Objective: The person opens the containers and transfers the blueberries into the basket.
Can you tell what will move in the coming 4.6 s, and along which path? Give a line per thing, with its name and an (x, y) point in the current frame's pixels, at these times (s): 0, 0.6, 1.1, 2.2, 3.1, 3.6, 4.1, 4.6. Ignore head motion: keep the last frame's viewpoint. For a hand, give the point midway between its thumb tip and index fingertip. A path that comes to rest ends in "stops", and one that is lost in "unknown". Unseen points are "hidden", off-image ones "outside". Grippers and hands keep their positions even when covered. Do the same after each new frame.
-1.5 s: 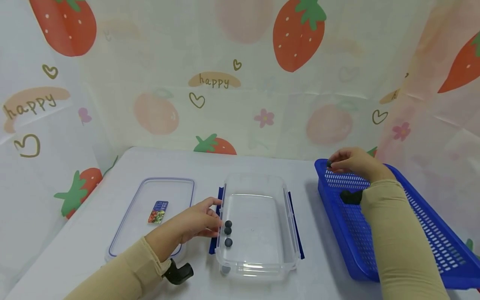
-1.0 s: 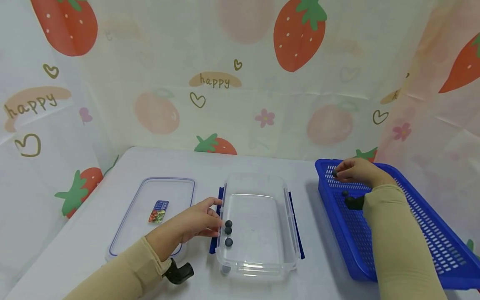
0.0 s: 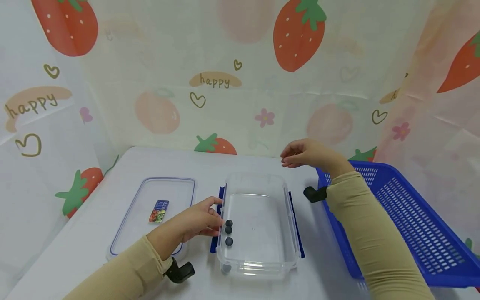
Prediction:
blueberry: (229, 223) (229, 223) (229, 223) (229, 215) (231, 203) (243, 183) (285, 163) (322, 163)
right hand: (277, 160) (233, 186) (228, 202) (229, 210) (230, 199) (242, 181) (280, 163) (313, 162)

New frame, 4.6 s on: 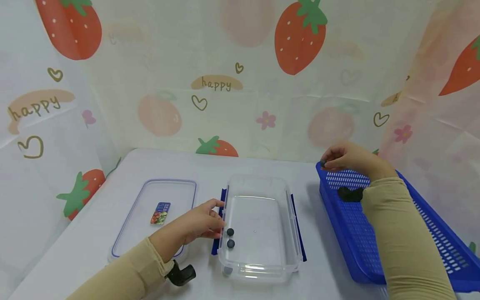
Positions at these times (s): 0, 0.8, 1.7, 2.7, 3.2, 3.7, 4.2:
blueberry: (230, 232) (230, 232) (230, 232) (230, 232) (230, 232) (231, 229) (231, 221)
right hand: (315, 164) (330, 174) (284, 163) (231, 206) (232, 220) (232, 222) (230, 215)

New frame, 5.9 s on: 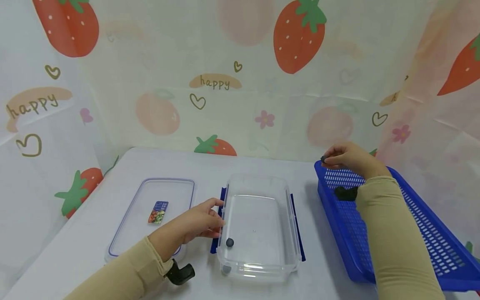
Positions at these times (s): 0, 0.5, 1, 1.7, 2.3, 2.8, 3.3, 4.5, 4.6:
blueberry: (324, 159) (332, 170) hidden hidden (335, 193) stops
blueberry: (229, 242) (229, 242) (229, 242) (229, 242) (229, 242) (229, 242) (229, 242) (228, 228) (229, 227)
right hand: (316, 160) (325, 169) (324, 168) (273, 163) (232, 203) (228, 218) (231, 226) (228, 223) (229, 222)

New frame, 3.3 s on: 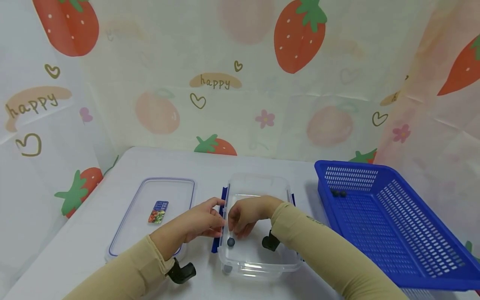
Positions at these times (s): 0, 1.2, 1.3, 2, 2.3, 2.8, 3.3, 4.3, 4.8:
blueberry: (231, 242) (229, 228) (230, 226) (249, 193) (280, 175) (332, 166) (340, 179) (339, 188) (338, 193)
right hand: (231, 226) (229, 223) (229, 222) (247, 192) (275, 175) (321, 167) (331, 180) (285, 173) (241, 202)

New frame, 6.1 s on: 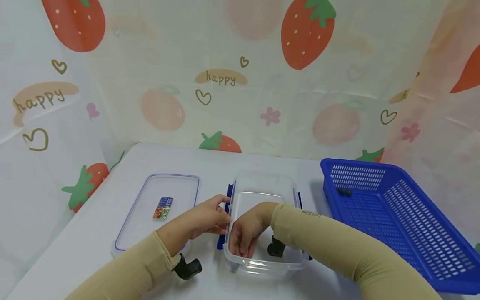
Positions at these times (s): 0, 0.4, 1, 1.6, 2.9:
blueberry: (234, 264) (239, 261) (245, 240) (261, 203) hidden
right hand: (236, 248) (238, 250) (242, 233) (258, 200) unknown

